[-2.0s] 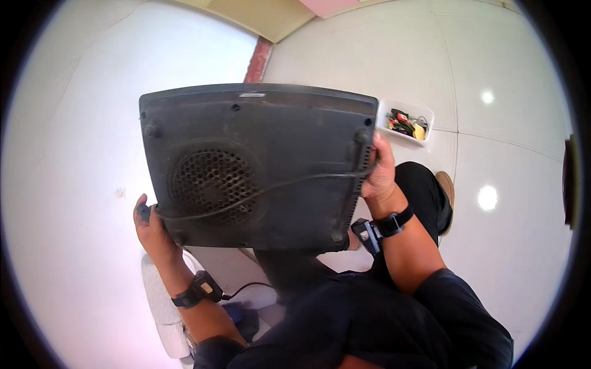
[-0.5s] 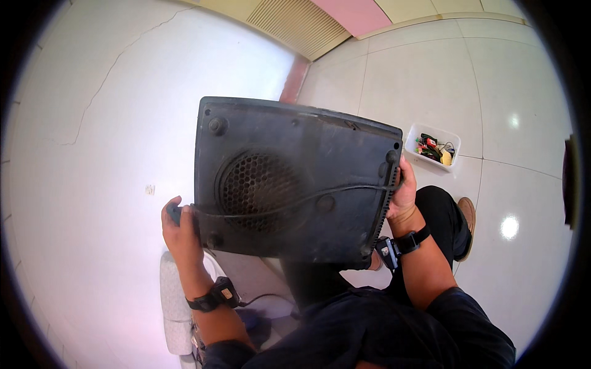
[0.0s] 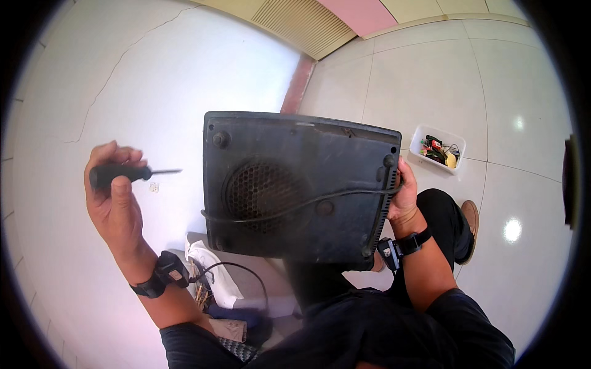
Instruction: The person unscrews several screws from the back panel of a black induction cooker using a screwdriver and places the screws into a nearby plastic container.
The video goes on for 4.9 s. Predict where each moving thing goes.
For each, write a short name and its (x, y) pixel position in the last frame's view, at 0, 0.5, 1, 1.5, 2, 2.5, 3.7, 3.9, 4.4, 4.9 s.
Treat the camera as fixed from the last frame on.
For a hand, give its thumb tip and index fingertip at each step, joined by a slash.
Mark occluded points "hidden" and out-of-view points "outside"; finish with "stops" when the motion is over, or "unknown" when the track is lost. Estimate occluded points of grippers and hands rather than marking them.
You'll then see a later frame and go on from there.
black induction cooker: (297, 187) (303, 191) (303, 192) (303, 192) (303, 194) (304, 193) (305, 195) (305, 196) (306, 195) (315, 193)
green-handled screwdriver: (139, 173) (262, 145) (270, 142) (269, 141) (270, 125) (259, 131) (266, 128) (266, 132) (261, 144) (178, 112)
left hand: (121, 180)/(115, 143) (276, 168)/(263, 114) (283, 162)/(271, 118) (285, 156)/(274, 117) (289, 143)/(286, 99) (279, 143)/(265, 104) (273, 138)/(273, 108) (278, 140)/(274, 112) (277, 151)/(266, 120) (121, 136)/(135, 122)
right hand: (402, 157)/(382, 154) (401, 156)/(379, 153) (400, 156)/(378, 153) (399, 155)/(378, 153) (398, 155)/(378, 153) (398, 152)/(377, 151) (395, 152)/(373, 152) (394, 152)/(372, 153) (392, 151)/(371, 152) (389, 152)/(367, 154)

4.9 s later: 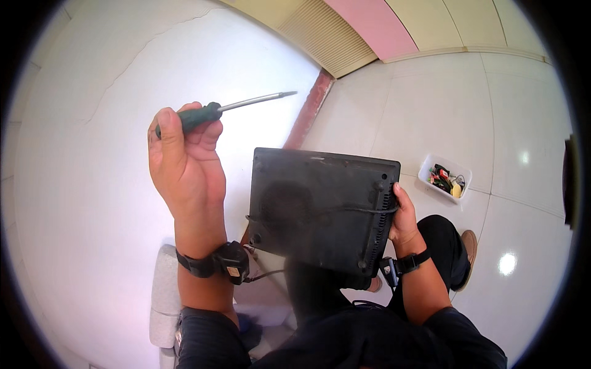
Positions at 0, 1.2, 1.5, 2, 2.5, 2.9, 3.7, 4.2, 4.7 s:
black induction cooker: (321, 210) (328, 207) (329, 209) (330, 209) (342, 205) (355, 212) (386, 250) (390, 253) (395, 257)
green-handled screwdriver: (220, 109) (208, 110) (209, 111) (209, 118) (230, 195) (275, 252) (318, 278) (321, 281) (327, 284)
left hand: (160, 117)/(174, 107) (156, 128)/(166, 122) (160, 130)/(165, 126) (164, 137)/(154, 128) (237, 193)/(239, 188) (293, 225)/(297, 225) (339, 263)/(340, 270) (343, 265)/(343, 272) (348, 267)/(349, 274)
right hand: (396, 183)/(376, 182) (401, 185)/(381, 184) (400, 185)/(379, 185) (400, 186)/(381, 186) (407, 185)/(391, 184) (416, 188)/(403, 186) (430, 222)/(421, 226) (433, 228)/(424, 233) (438, 240)/(440, 251)

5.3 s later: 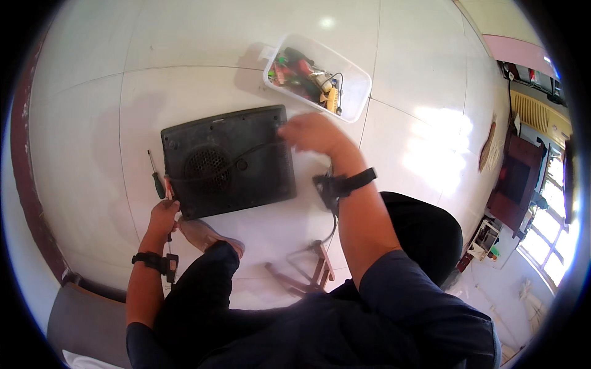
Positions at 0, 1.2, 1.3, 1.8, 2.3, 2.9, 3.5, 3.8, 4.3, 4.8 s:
green-handled screwdriver: (169, 238) (163, 241) (163, 241) (149, 240) hidden outside hidden hidden hidden hidden
green-handled screwdriver: hidden (299, 65) (298, 65) (299, 65) (423, 65) (391, 273) (385, 251) (356, 273) (328, 316) (326, 321)
left hand: (176, 201)/(177, 205) (171, 207)/(169, 205) (171, 206)/(169, 204) (153, 198)/(151, 196) unknown
right hand: (284, 131)/(291, 140) (301, 79)/(310, 67) (297, 77)/(309, 66) (303, 74)/(307, 66) (425, 78)/(430, 46) (428, 254)/(506, 205) (427, 226)/(394, 200) (365, 263)/(340, 244) (324, 310)/(303, 298) (318, 316)/(298, 301)

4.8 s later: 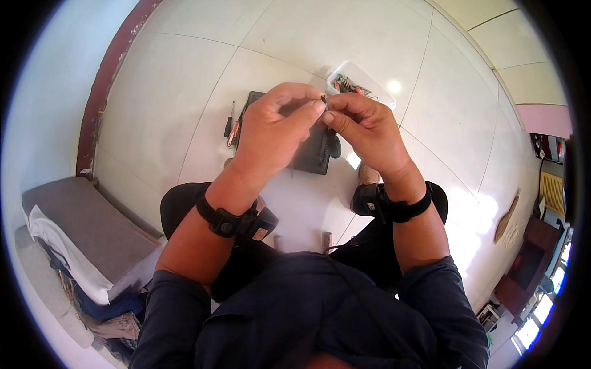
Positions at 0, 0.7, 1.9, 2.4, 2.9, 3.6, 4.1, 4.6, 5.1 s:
green-handled screwdriver: hidden hidden (200, 151) (215, 152) (215, 152) hidden hidden hidden hidden
green-handled screwdriver: (331, 132) (340, 133) (322, 128) (286, 121) (260, 108) (251, 115) (285, 97) (304, 106) (309, 107)
left hand: (318, 106)/(320, 98) (302, 103)/(307, 85) (193, 159)/(193, 156) (208, 162)/(203, 156) (252, 121)/(254, 114) (244, 123)/(244, 118) (273, 102)/(275, 94) (295, 110)/(298, 100) (298, 111)/(304, 102)
right hand: (328, 116)/(321, 112) (335, 120)/(330, 112) (327, 105)/(324, 107) (293, 101)/(292, 105) (287, 101)/(282, 105) (322, 133)/(329, 138) (308, 141)/(324, 141) (301, 139)/(322, 142) (301, 138)/(322, 139)

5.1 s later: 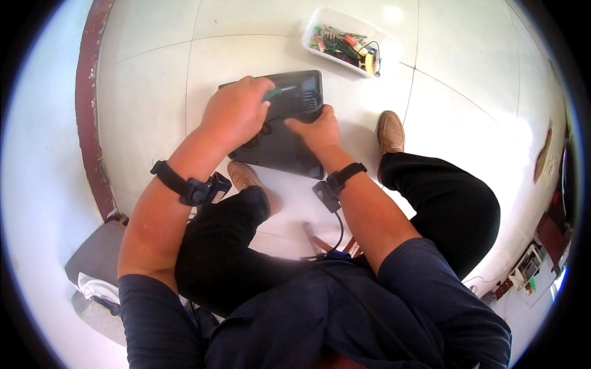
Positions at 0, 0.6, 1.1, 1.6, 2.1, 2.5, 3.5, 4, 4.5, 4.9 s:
green-handled screwdriver: (277, 92) (280, 89) (280, 86) (281, 85) (278, 82) (281, 81) stops
left hand: (264, 103)/(268, 87) (269, 99)/(268, 87) (262, 98)/(272, 86) (274, 92)/(267, 83) (273, 85)/(263, 81) (266, 89)/(271, 79) (277, 86)/(267, 87) (271, 91)/(267, 77) (281, 88)/(277, 76) (277, 83)/(269, 78)

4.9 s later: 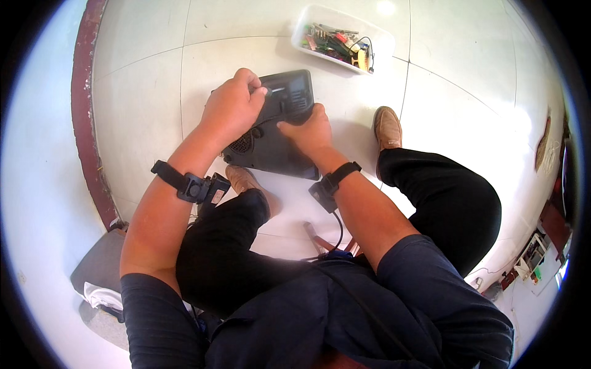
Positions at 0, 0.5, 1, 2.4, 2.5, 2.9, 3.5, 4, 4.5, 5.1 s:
black induction cooker: (268, 124) (268, 123) (279, 124) (286, 120) stops
green-handled screwdriver: (268, 91) (269, 95) (259, 101) (242, 108) (242, 109) (242, 102) (172, 35) (190, 206) (277, 221) (331, 254)
green-handled screwdriver: hidden hidden hidden hidden hidden (323, 37) outside (400, 152) (394, 204) (454, 281)
left hand: (261, 91)/(253, 87) (260, 104)/(260, 93) (246, 111)/(245, 96) (231, 119)/(228, 103) (231, 122)/(228, 104) (232, 113)/(228, 97) (154, 74)/(152, 48) (175, 256)/(202, 202) (270, 261)/(276, 215) (328, 282)/(314, 248)
right hand: (281, 125)/(308, 113) (283, 123)/(309, 112) (308, 118)/(319, 114) (318, 44)/(322, 41) (316, 44)/(321, 41) (322, 45)/(328, 41) outside (485, 112)/(458, 28) (479, 147)/(465, 80) (488, 287)/(459, 264)

